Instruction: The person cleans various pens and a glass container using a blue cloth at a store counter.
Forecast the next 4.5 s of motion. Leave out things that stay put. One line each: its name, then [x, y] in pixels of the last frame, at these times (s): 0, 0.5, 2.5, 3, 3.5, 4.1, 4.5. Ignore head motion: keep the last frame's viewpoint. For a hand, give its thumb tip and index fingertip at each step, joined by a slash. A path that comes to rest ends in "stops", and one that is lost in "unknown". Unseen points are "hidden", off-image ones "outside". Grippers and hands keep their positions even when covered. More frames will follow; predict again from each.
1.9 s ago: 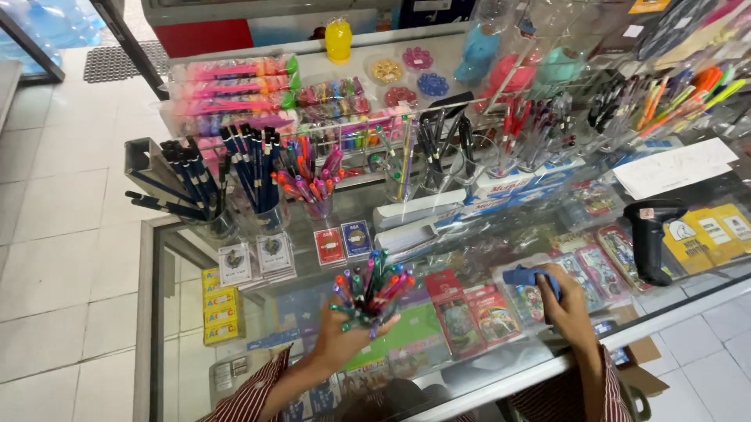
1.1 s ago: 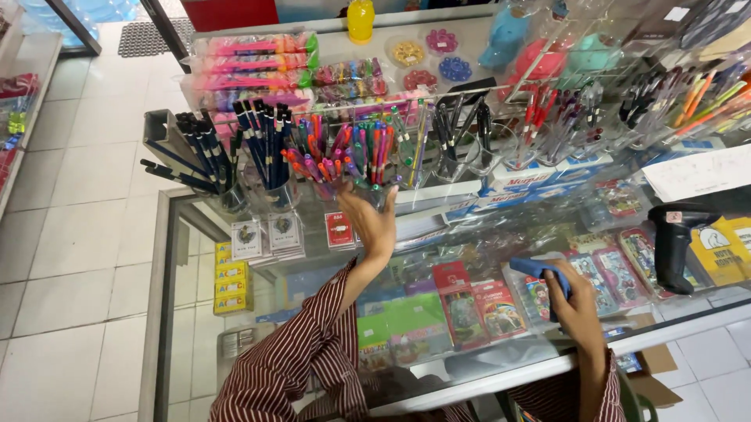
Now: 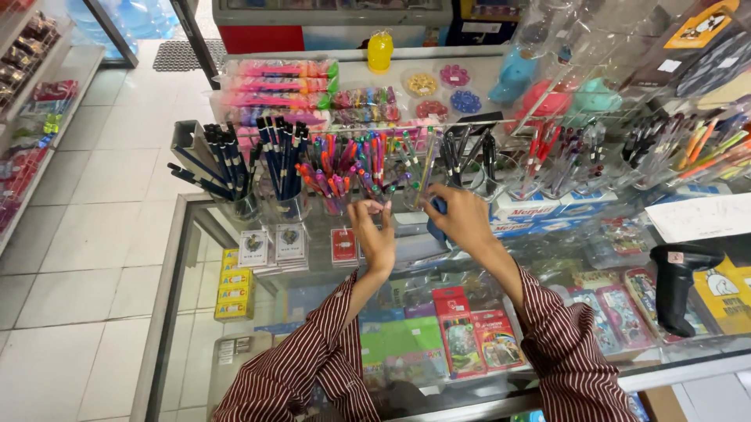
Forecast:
blue cloth: [438, 219] [450, 302] [428, 150] [429, 227] [424, 170] [485, 353] [519, 335]
clear glass cup: [415, 196] [425, 272] hidden hidden hidden [364, 300] [374, 330]
bunch of green, yellow and purple gel pens: [419, 164] [438, 240] hidden hidden [387, 322] [366, 276] [377, 315]
left hand: [389, 205]/[378, 208] [418, 293]/[410, 239] unknown
right hand: [421, 205]/[425, 190] [433, 285]/[437, 276] [425, 190]/[421, 154] [439, 242]/[434, 217] [426, 203]/[418, 169] [495, 335]/[480, 335] [414, 365]/[469, 276]

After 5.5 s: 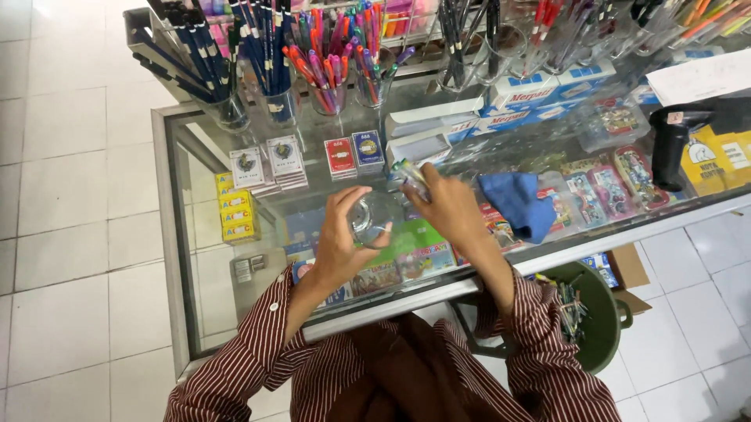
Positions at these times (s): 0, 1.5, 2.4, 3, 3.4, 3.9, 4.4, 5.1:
blue cloth: [519, 203] [383, 212] [413, 227] [395, 238] [413, 259] [426, 246] [438, 302] [489, 275]
clear glass cup: [370, 218] [356, 207] [386, 179] [371, 211] [362, 230] [399, 258] [413, 293] [418, 275]
bunch of green, yellow and purple gel pens: [413, 181] [458, 230] stops
left hand: [389, 226]/[363, 187] [380, 222]/[362, 179] [406, 206]/[426, 193] [417, 245]/[400, 187] [416, 265]/[387, 201] [431, 279]/[426, 245] [453, 339]/[448, 259] [430, 306]/[419, 239]
right hand: [405, 188]/[426, 180] [411, 239]/[402, 209] [425, 204]/[416, 186] [403, 228]/[385, 213] [423, 228]/[400, 217] [414, 300]/[426, 249] [483, 326]/[443, 316] [516, 351]/[498, 296]

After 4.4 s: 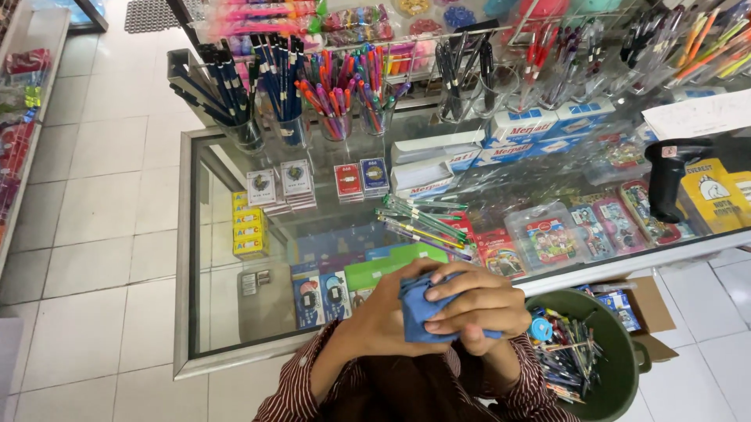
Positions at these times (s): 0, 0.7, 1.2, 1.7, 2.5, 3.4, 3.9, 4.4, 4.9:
blue cloth: [432, 309] [483, 288] [479, 357] [439, 329] [517, 252] [534, 211] stops
clear glass cup: [411, 302] [416, 285] [433, 327] [424, 313] [410, 291] [402, 276] [361, 259] [370, 261] [369, 264]
bunch of green, yellow and purple gel pens: [425, 226] [425, 226] [425, 226] [425, 226] [425, 226] [425, 226] [425, 226] [400, 213] [338, 164]
left hand: [447, 349]/[445, 272] [427, 317]/[417, 251] [443, 364]/[451, 289] [432, 355]/[439, 292] [425, 319]/[435, 268] [418, 299]/[383, 232] [389, 268]/[349, 230] [397, 271]/[357, 234] [398, 273]/[356, 235]
right hand: [470, 329]/[437, 323] [506, 360]/[489, 306] [516, 379]/[474, 368] [476, 381]/[430, 334] [558, 212]/[528, 248] [411, 253]/[399, 237] [419, 250]/[430, 196] [414, 240]/[425, 217] [415, 206]/[402, 206]

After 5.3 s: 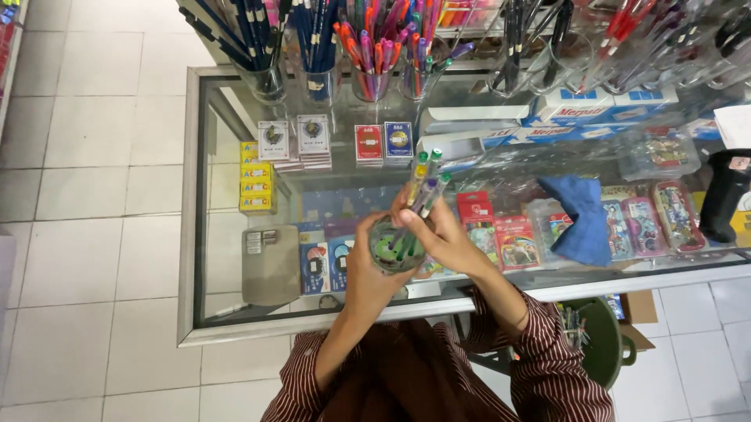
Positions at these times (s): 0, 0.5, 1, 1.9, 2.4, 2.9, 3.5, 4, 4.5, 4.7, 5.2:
clear glass cup: [395, 245] [398, 244] [408, 234] [467, 101] [466, 72] [477, 77] hidden hidden hidden hidden hidden
bunch of green, yellow and purple gel pens: [419, 204] [414, 217] [420, 212] [485, 64] [480, 32] [489, 41] hidden hidden hidden hidden hidden
left hand: [424, 257]/[383, 213] [425, 256]/[385, 213] [434, 255]/[385, 204] [433, 114]/[426, 61] [433, 116]/[424, 64] [442, 117]/[435, 67] [398, 203]/[401, 192] [554, 345]/[563, 328] [688, 390]/[700, 385] [561, 339]/[560, 332] [579, 337]/[579, 326]
right hand: [406, 214]/[405, 201] [424, 220]/[441, 141] [403, 277]/[430, 191] [464, 120]/[500, 71] [460, 85]/[491, 55] [469, 82]/[499, 56] outside outside outside outside [593, 322]/[592, 328]

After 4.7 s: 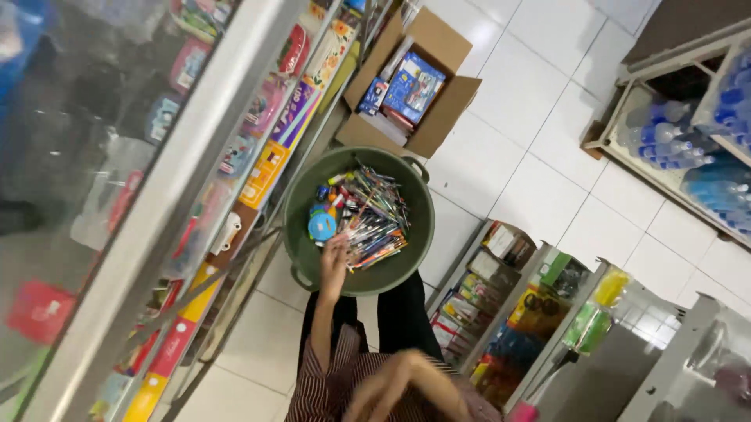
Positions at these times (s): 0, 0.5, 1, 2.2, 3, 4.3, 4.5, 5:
bunch of clear pens with orange and yellow caps: hidden [345, 231] [324, 236] [304, 258] [308, 260] [319, 248] [314, 251] [308, 251]
left hand: [344, 244]/[343, 236] [347, 231]/[342, 220] [329, 230]/[329, 224] [304, 250]/[311, 251] [311, 245]/[317, 254] [329, 242]/[326, 237] [316, 246]/[322, 244] [320, 240]/[315, 243]
right hand: outside [355, 196]/[363, 195] [350, 191]/[350, 183] [340, 209]/[344, 207] [349, 202]/[353, 199] [334, 257]/[331, 250] [339, 232]/[336, 232] [351, 193]/[354, 191]

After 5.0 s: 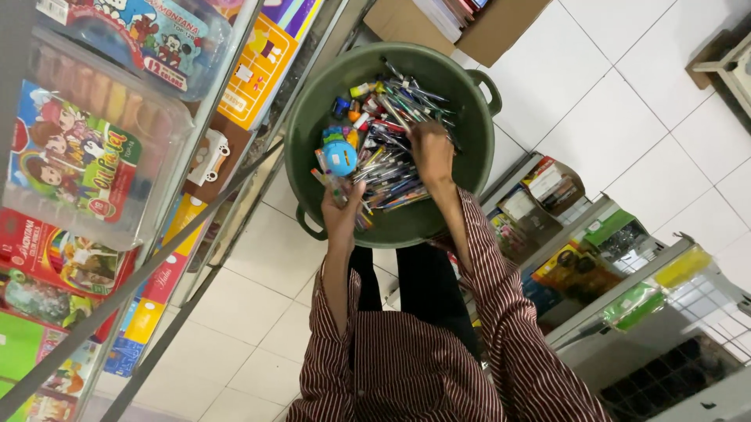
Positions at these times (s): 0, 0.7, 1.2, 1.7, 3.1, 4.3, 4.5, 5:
bunch of clear pens with orange and yellow caps: [341, 193] [363, 198] [408, 221] [389, 204] [351, 201] [352, 199] [364, 198] [370, 199]
left hand: [360, 185]/[351, 185] [375, 184]/[375, 186] [423, 228]/[416, 231] [406, 197]/[403, 203] [356, 178]/[353, 195] [358, 178]/[354, 190] [371, 178]/[372, 186] [376, 183]/[379, 178]
right hand: [409, 134]/[414, 133] [403, 202]/[378, 202] [424, 185]/[422, 165] [453, 151]/[462, 139] [419, 169]/[407, 128] [451, 168]/[458, 157] [434, 150]/[439, 136] [437, 139]/[440, 126]

